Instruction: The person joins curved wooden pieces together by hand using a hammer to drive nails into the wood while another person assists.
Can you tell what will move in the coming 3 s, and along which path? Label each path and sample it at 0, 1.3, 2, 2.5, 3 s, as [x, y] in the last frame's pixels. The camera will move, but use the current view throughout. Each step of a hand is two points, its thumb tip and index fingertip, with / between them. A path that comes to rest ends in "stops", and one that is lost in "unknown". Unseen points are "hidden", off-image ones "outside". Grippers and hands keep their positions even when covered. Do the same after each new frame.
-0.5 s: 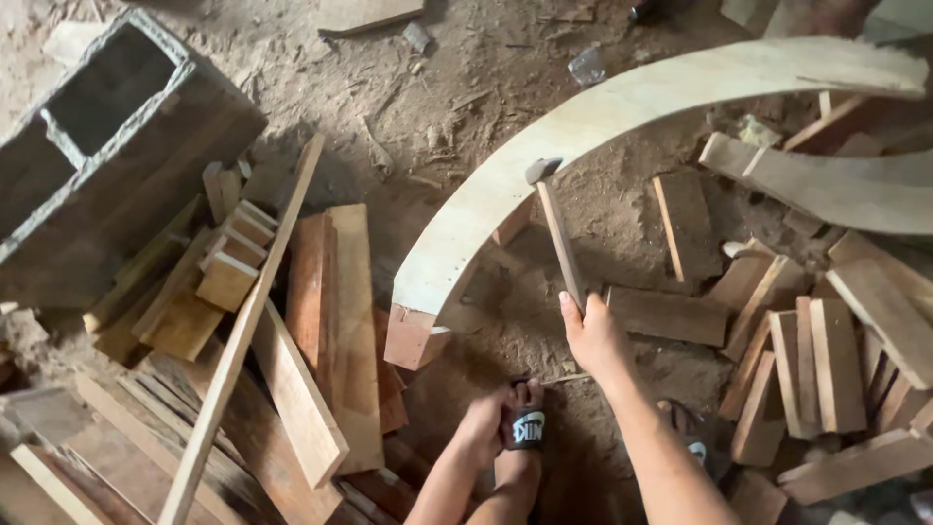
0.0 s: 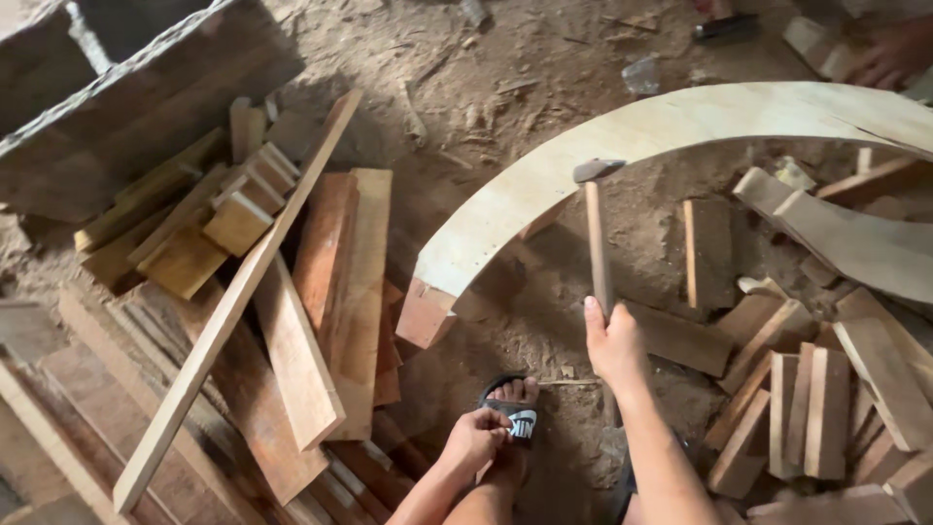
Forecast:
hammer with wooden handle: [598, 241] [615, 238] [622, 234] [650, 257] [632, 255]
left hand: [504, 433]/[510, 428] [508, 431]/[502, 428] [555, 202]/[566, 192] [552, 206]/[569, 196] [528, 179]/[532, 159]
right hand: [588, 301]/[601, 320] [605, 302]/[616, 323] [616, 301]/[629, 319] [633, 344]/[651, 359] [623, 341]/[637, 348]

